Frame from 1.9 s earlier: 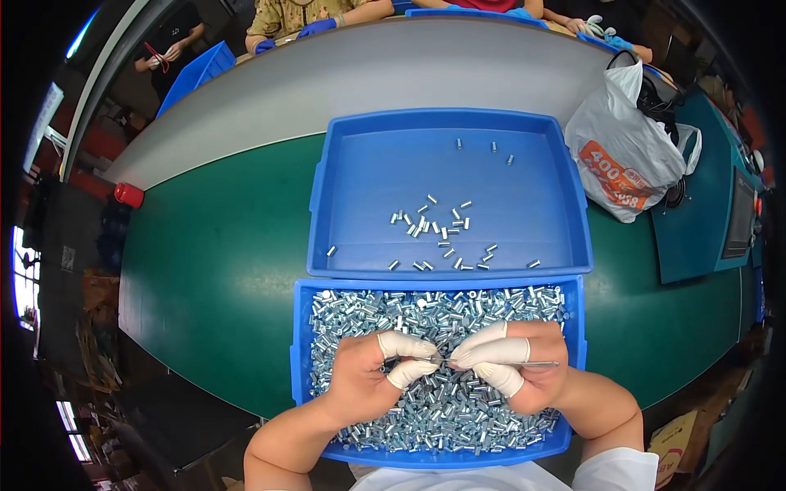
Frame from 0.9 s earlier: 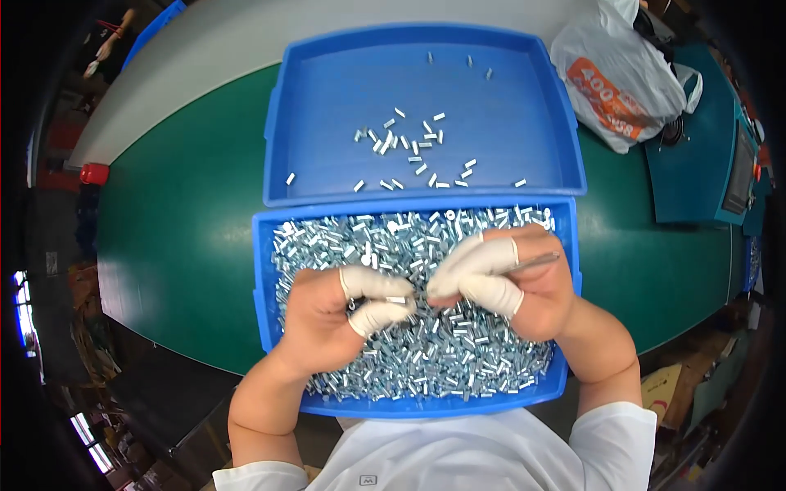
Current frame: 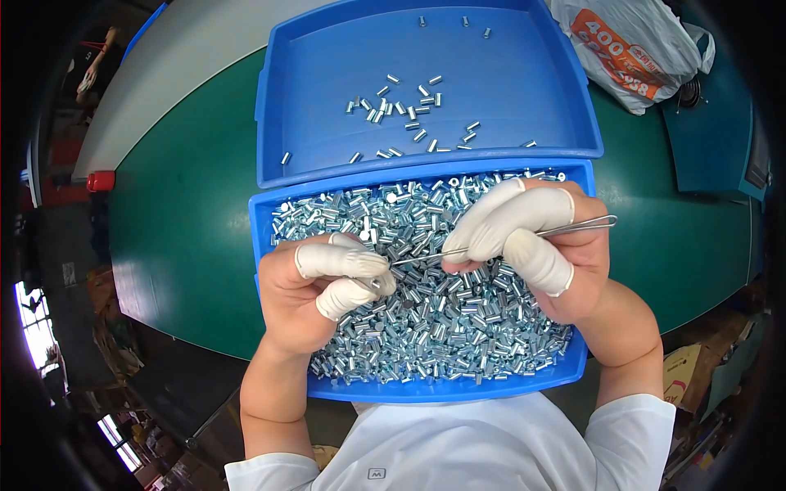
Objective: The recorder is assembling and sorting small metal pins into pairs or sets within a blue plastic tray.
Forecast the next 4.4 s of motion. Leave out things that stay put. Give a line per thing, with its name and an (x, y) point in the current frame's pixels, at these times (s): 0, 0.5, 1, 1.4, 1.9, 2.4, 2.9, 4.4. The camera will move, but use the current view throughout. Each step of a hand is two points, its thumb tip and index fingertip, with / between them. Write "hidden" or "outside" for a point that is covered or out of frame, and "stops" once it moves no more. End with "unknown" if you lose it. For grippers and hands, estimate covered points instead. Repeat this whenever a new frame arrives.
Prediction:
thin metal needle tool with looped end: (504, 242) (499, 227) (507, 212) (531, 199) (527, 211) (496, 279) (497, 312) (472, 354)
small silver metal pin: (378, 281) (346, 284) (267, 267) (296, 273) (336, 280) (378, 287) (373, 304) (382, 307)
left hand: (370, 289)/(373, 264) (334, 289)/(352, 262) (249, 271)/(250, 250) (226, 305)/(222, 304) (226, 305)/(220, 303) (375, 298)/(365, 266) (380, 307)/(362, 290) (389, 303)/(372, 292)
right hand: (508, 240)/(478, 252) (520, 215)/(490, 230) (540, 194)/(508, 209) (553, 186)/(517, 195) (532, 198)/(497, 209) (495, 280)/(470, 284) (471, 331)/(464, 323) (450, 351)/(425, 323)

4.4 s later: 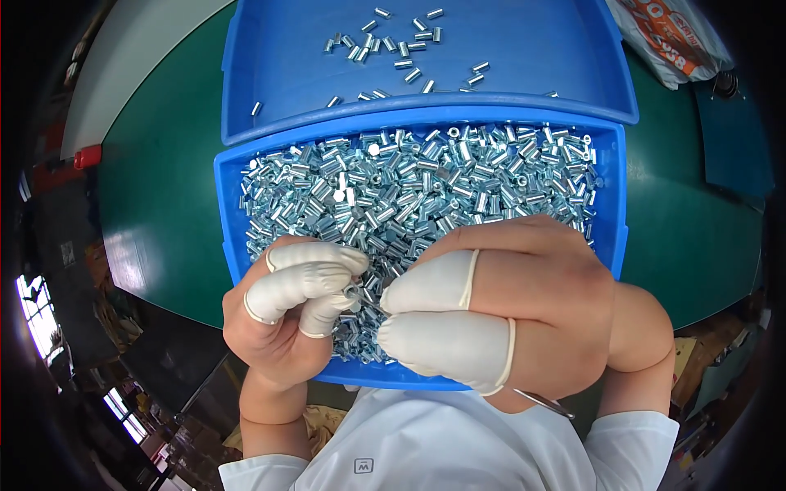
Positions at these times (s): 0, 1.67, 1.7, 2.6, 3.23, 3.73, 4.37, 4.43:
thin metal needle tool with looped end: (461, 363) (457, 386) (460, 388) (470, 382) (472, 376) (471, 361) (560, 308) (569, 301)
small silver metal pin: (352, 292) (331, 294) (332, 294) (338, 302) (353, 298) (357, 292) (279, 241) (245, 250)
left hand: (362, 286)/(339, 273) (340, 294)/(309, 282) (338, 296)/(308, 281) (345, 302)/(309, 285) (357, 304)/(323, 285) (365, 299)/(331, 279) (277, 244)/(266, 232) (239, 258)/(233, 252)
right hand: (435, 353)/(401, 322) (432, 411)/(410, 375) (435, 413)/(415, 377) (449, 433)/(440, 381) (449, 396)/(461, 385) (444, 392)/(443, 379) unknown

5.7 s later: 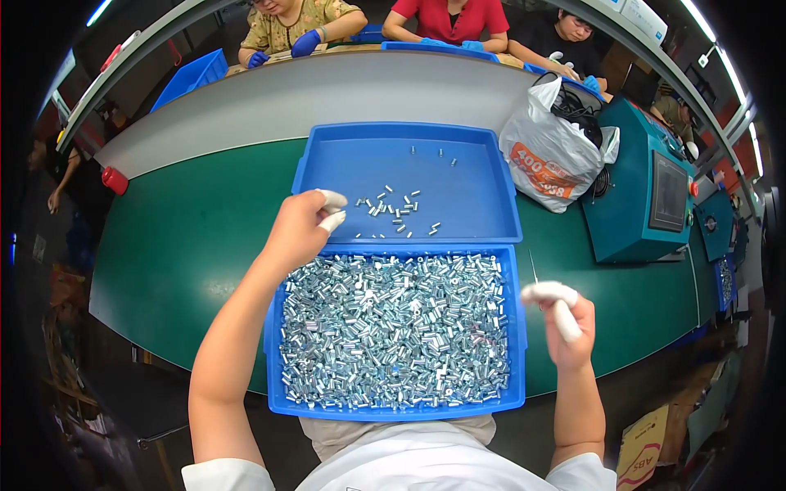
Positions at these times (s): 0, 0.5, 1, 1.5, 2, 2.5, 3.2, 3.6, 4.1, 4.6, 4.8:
small silver metal pin: (338, 210) (358, 229) stops
left hand: (341, 214)/(342, 202) (333, 214)/(336, 203) (339, 337)/(335, 296) (346, 348)/(351, 315) (359, 340)/(369, 328) (336, 342)/(343, 310) (357, 339)/(363, 318) (346, 327)/(352, 310) (340, 333)/(348, 314) (338, 330)/(347, 314) (338, 326)/(344, 310)
right hand: (554, 304)/(539, 298) (691, 373)/(625, 468) (447, 335)/(441, 321) (412, 338)/(405, 305) (406, 342)/(400, 322) (406, 343)/(394, 328) (393, 340)/(385, 319) (398, 336)/(399, 328) (405, 339)/(398, 326) (421, 340)/(406, 325) (429, 328)/(412, 316)

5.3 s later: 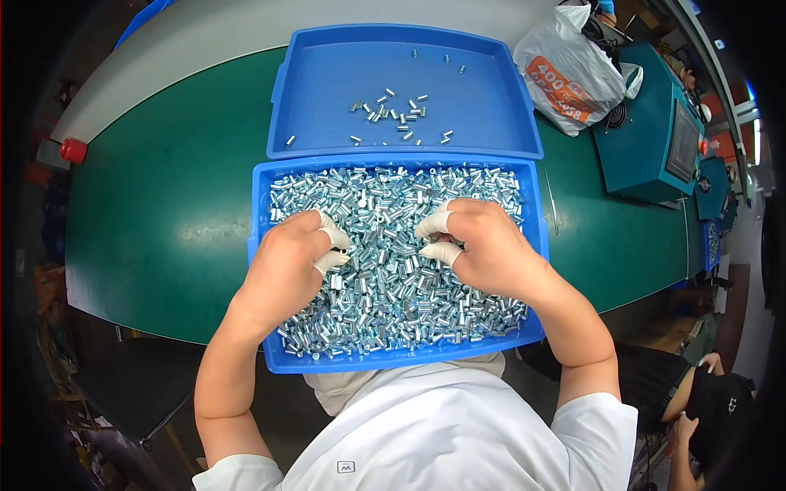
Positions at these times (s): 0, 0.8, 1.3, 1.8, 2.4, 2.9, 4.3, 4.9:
set of four silver metal pins: hidden hidden hidden hidden hidden hidden (439, 215) (411, 230)
left hand: (334, 254)/(342, 241) (319, 254)/(320, 241) (387, 254)/(394, 239) (311, 251)/(312, 240) (328, 262)/(321, 249) (333, 263)/(331, 249) (431, 231)/(434, 213) (404, 243)/(411, 223)
right hand: (430, 250)/(426, 232) (440, 239)/(425, 238) (420, 242)/(418, 234) (402, 239)/(400, 224) (417, 226)/(392, 229) (394, 222)/(388, 210) (440, 218)/(430, 207) (420, 230)/(411, 222)

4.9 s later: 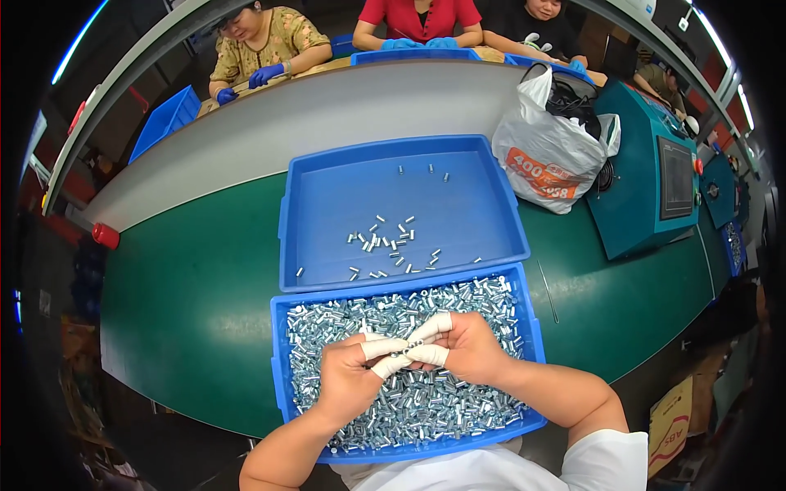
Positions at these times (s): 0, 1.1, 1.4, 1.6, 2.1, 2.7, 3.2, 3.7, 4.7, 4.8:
set of four silver metal pins: (407, 350) (404, 353) (401, 353) (408, 355) (412, 364) (420, 376) (422, 370) (428, 362) (438, 389) (439, 391)
left hand: (403, 359)/(405, 343) (402, 365)/(399, 346) (398, 363)/(395, 346) (404, 365)/(402, 349) (406, 377)/(406, 360) (411, 388)/(413, 371) (415, 384)/(416, 367) (422, 375)/(422, 359) (424, 397)/(423, 381) (424, 397)/(423, 382)
right hand: (413, 350)/(406, 342) (411, 358)/(403, 345) (409, 356)/(398, 345) (414, 357)/(406, 348) (418, 372)/(411, 360) (428, 384)/(420, 371) (429, 379)/(423, 366) (434, 367)/(425, 357) (442, 397)/(439, 379) (443, 392)/(437, 379)

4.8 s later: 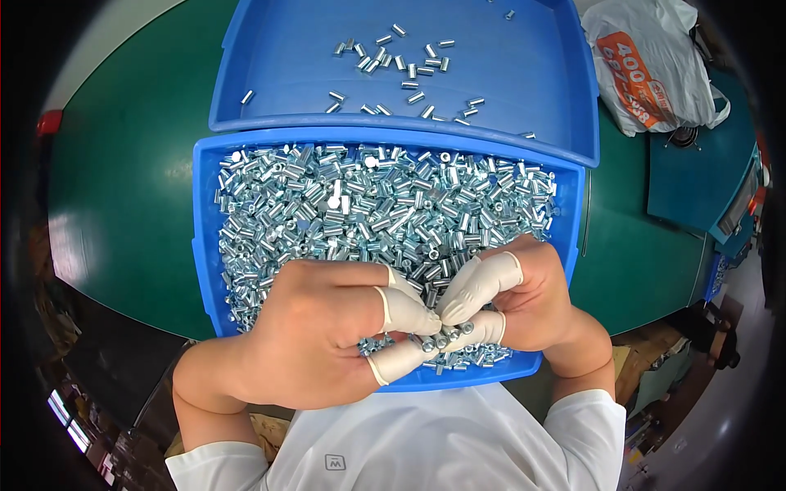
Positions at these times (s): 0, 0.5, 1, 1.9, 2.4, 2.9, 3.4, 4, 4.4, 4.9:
set of four silver metal pins: (447, 336) (445, 342) (444, 341) (443, 348) (440, 354) (430, 345) (451, 137) hidden hidden hidden
left hand: (422, 340)/(429, 323) (416, 345)/(426, 329) (418, 345)/(430, 326) (419, 350)/(429, 333) (420, 357)/(429, 339) (413, 347)/(427, 328) (437, 153)/(439, 127) (360, 305)/(370, 247) (372, 278)/(384, 237) (363, 286)/(374, 267)
right hand: (450, 334)/(447, 316) (447, 352)/(453, 324) (450, 349)/(454, 321) (449, 350)/(454, 329) (447, 355)/(451, 332) (439, 350)/(439, 323) (456, 150)/(455, 127) (455, 281)/(460, 234) (449, 276)/(442, 247) (439, 281)/(427, 251)

